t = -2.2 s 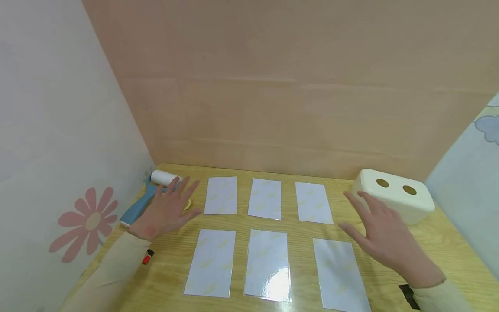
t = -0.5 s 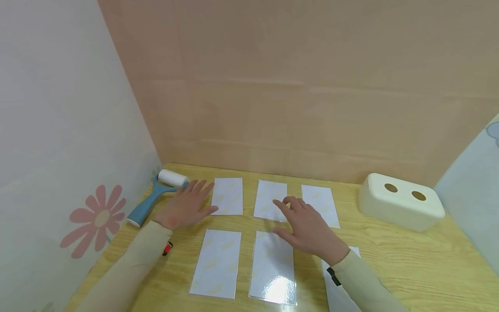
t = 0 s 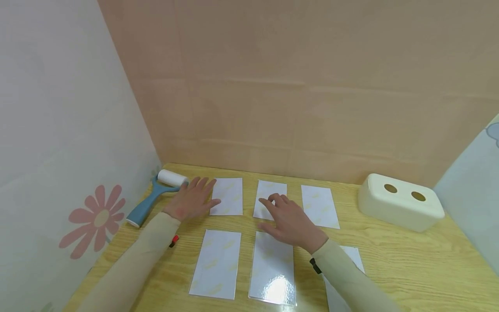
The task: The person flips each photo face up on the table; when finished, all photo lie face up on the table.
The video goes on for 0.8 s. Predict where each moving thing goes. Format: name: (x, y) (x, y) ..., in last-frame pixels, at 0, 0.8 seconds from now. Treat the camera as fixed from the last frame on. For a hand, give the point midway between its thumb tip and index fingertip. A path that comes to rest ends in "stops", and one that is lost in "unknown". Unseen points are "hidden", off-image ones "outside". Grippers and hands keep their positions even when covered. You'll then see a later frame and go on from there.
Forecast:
right hand: (263, 215) (250, 213)

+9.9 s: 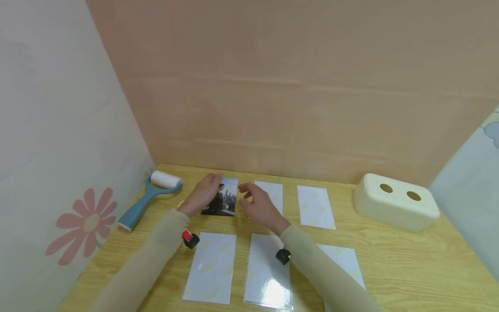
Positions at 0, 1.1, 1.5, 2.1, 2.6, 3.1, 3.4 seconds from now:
left hand: (224, 176) (246, 179) (253, 180) (259, 183) (261, 178) stops
right hand: (242, 195) (261, 199) (271, 203) (277, 211) (284, 216) stops

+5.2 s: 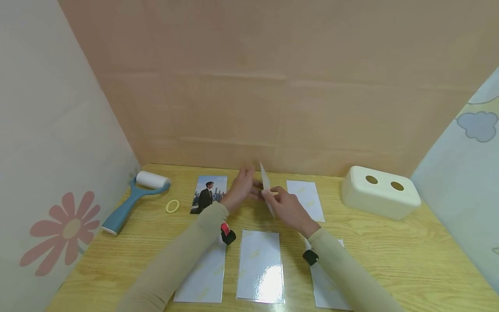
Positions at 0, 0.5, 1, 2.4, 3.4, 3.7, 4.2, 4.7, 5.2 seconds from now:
photo of man in blue jacket: (267, 188) (270, 186) (268, 190) (269, 191) (261, 201) (261, 202) (268, 201) stops
left hand: (258, 169) (261, 175) (264, 177) (254, 176) (249, 182) (249, 183) (250, 182) (266, 183) (279, 186)
right hand: (269, 193) (276, 187) (272, 183) (288, 185) (279, 197) (280, 196) (285, 195) (293, 196) (307, 201)

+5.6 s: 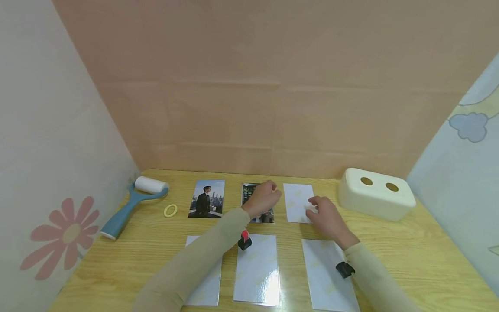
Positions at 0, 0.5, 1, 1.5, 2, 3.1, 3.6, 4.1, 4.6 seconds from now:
photo of woman by the sea: (299, 202) (299, 202) (299, 202) (299, 202) (302, 204) (305, 198) (305, 199) (308, 193) (309, 190)
left hand: (282, 189) (288, 191) (291, 192) (292, 192) (294, 183) (297, 174) stops
right hand: (313, 209) (322, 214) (322, 216) (322, 215) (322, 216) (312, 203) (312, 200) (322, 186) (329, 183)

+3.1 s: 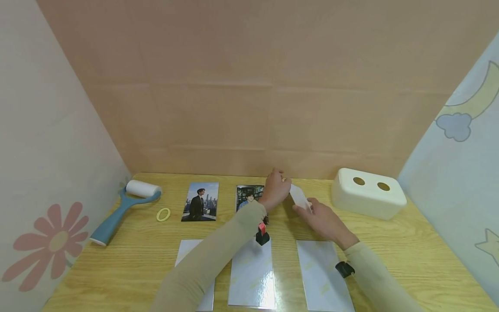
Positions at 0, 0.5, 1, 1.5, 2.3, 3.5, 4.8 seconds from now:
left hand: (291, 174) (290, 170) (292, 171) (290, 172) (288, 177) (291, 186) (278, 190)
right hand: (306, 204) (307, 200) (316, 186) (322, 183) (320, 198) (318, 203) (299, 210)

